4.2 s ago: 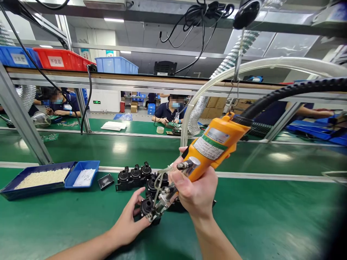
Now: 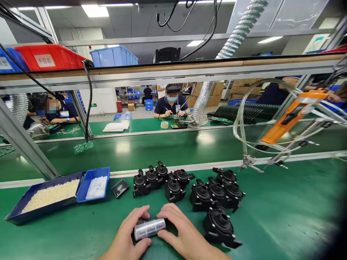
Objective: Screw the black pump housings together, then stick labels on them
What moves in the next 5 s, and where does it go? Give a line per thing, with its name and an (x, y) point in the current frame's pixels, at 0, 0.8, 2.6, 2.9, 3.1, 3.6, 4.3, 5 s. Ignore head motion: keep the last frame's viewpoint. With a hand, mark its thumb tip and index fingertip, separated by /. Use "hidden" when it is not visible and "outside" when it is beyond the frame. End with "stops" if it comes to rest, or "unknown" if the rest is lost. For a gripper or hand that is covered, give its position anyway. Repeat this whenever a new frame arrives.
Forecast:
roll of silver labels: (150, 229) (156, 225) (142, 214) (136, 205) stops
black pump housing: (220, 227) (220, 227) (220, 227) (214, 228) (196, 230) (162, 235) (154, 220) (154, 220)
small silver label: hidden hidden (173, 185) (218, 184) (210, 191) (192, 207) (163, 232) (158, 233)
left hand: (145, 241)/(148, 208) (157, 239)/(149, 232) (139, 214)/(136, 203) (153, 237)/(160, 232) (162, 255)/(166, 231) (170, 258)/(164, 211) (156, 219)/(149, 197) (155, 217)/(149, 197)
right hand: (162, 234)/(156, 220) (160, 230)/(156, 224) (183, 211)/(175, 195) (214, 207)/(218, 185) unknown

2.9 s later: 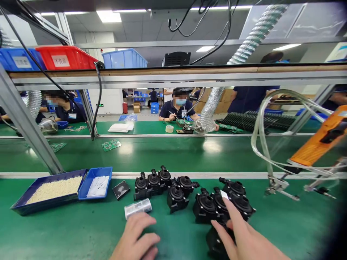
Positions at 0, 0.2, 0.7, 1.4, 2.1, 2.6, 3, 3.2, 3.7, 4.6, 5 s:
roll of silver labels: (138, 209) (138, 209) (138, 209) (138, 209) (138, 209) (138, 209) (138, 209) (138, 209) (139, 207) (153, 227) (153, 223)
black pump housing: (218, 242) (198, 242) (161, 243) (154, 226) (153, 227) (153, 226) (153, 226) (153, 227) outside hidden hidden
small silver label: (224, 195) (215, 201) (194, 216) (162, 240) (157, 240) (156, 240) (155, 240) (156, 243) hidden hidden hidden
left hand: (152, 245)/(159, 239) outside/(166, 239) outside/(165, 218) (156, 225)/(150, 201) (155, 223)/(149, 202) (155, 221)/(150, 202) (154, 221)/(149, 202) (155, 226)/(149, 204) (139, 212)/(142, 202) (154, 231)/(154, 227) (153, 226)/(152, 230)

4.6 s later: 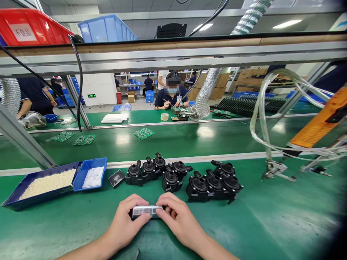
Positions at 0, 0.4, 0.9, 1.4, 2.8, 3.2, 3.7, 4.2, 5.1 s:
roll of silver labels: (147, 212) (146, 208) (146, 214) (153, 212) (158, 208) (132, 192) stops
black pump housing: (171, 181) (171, 181) (171, 181) (171, 181) (171, 181) (168, 195) (156, 223) (153, 211) (152, 210)
small silver label: hidden hidden hidden hidden hidden hidden (157, 190) (162, 211) (154, 223)
small silver label: hidden hidden hidden hidden hidden hidden hidden (172, 172) (165, 175)
small silver label: hidden hidden hidden hidden (184, 153) (179, 160) (179, 165) (179, 169) (169, 177)
left hand: (150, 214)/(150, 210) (148, 209)/(148, 213) (148, 205)/(145, 214) (147, 205)/(146, 211) (144, 215)/(159, 206) (147, 220)/(152, 200) (155, 252)/(151, 191) (152, 213)/(146, 185) (151, 211)/(146, 187)
right hand: (157, 210)/(156, 211) (158, 205)/(159, 213) (161, 211)/(157, 213) (164, 206)/(164, 190) (173, 179)/(177, 164) (172, 192)/(174, 177) (171, 206)/(168, 187) (171, 201)/(181, 174) (163, 213)/(170, 183)

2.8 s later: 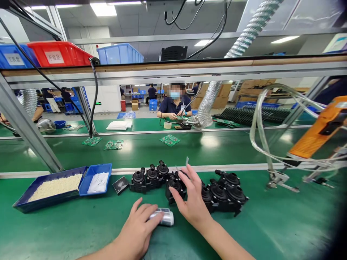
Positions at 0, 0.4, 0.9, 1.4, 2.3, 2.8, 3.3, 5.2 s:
roll of silver labels: (161, 217) (135, 198) stops
black pump housing: (175, 189) (171, 202) (159, 231) (157, 219) (156, 218) (156, 218) (157, 219) (149, 255)
small silver label: hidden hidden (161, 197) (166, 218) (158, 229) (158, 230) (161, 234) hidden
small silver label: hidden hidden hidden (176, 179) (169, 182) (168, 182) hidden hidden
small silver label: (187, 161) (182, 168) (183, 172) (183, 177) (173, 184) hidden hidden hidden
left hand: (147, 223)/(162, 214) (150, 229)/(156, 207) outside/(155, 198) (155, 220)/(150, 192) (155, 218)/(150, 194) (155, 218)/(150, 194) (157, 221)/(151, 196) (159, 232)/(174, 246)
right hand: (176, 186)/(180, 172) (175, 200)/(178, 184) (175, 214)/(172, 193) (175, 208)/(185, 182) (167, 220)/(174, 190) (167, 222)/(171, 193) (160, 229)/(168, 192) (148, 247)/(152, 236)

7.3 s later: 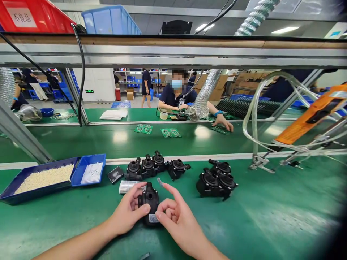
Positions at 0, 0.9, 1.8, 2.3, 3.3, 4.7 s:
black pump housing: (150, 205) (150, 206) (154, 259) stops
black pump housing: (209, 183) (209, 183) (209, 183) (189, 197) (150, 202) (158, 209)
small silver label: (159, 181) (167, 173) hidden hidden (154, 214) hidden
left hand: (150, 206)/(148, 184) (150, 208)/(147, 188) (146, 205)/(152, 208) (154, 218)/(152, 193) (151, 202)/(145, 189) (156, 227)/(153, 199)
right hand: (156, 210)/(161, 185) (157, 212)/(167, 178) (186, 192)/(202, 166) (190, 188)/(196, 167) (158, 207)/(159, 217) (159, 227)/(154, 195)

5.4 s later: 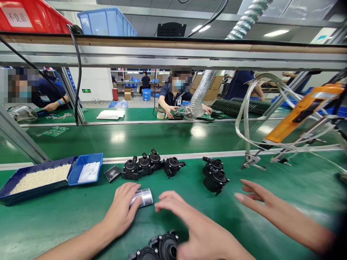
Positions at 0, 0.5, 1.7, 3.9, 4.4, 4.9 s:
roll of silver labels: (141, 198) (144, 203) (144, 210) hidden hidden (128, 189)
black pump housing: (172, 167) (172, 167) (172, 167) (179, 173) (164, 187) (160, 190)
small silver label: hidden hidden hidden (178, 144) (169, 167) (172, 166)
small silver label: hidden hidden hidden (187, 141) (177, 157) (180, 160)
left hand: (139, 200)/(142, 188) (146, 210)/(146, 195) (145, 198)/(141, 209) unknown
right hand: (169, 244)/(156, 210) (155, 203)/(155, 202) (158, 203)/(154, 205) (177, 173)/(181, 145) (159, 199)/(170, 168) (167, 209)/(181, 168)

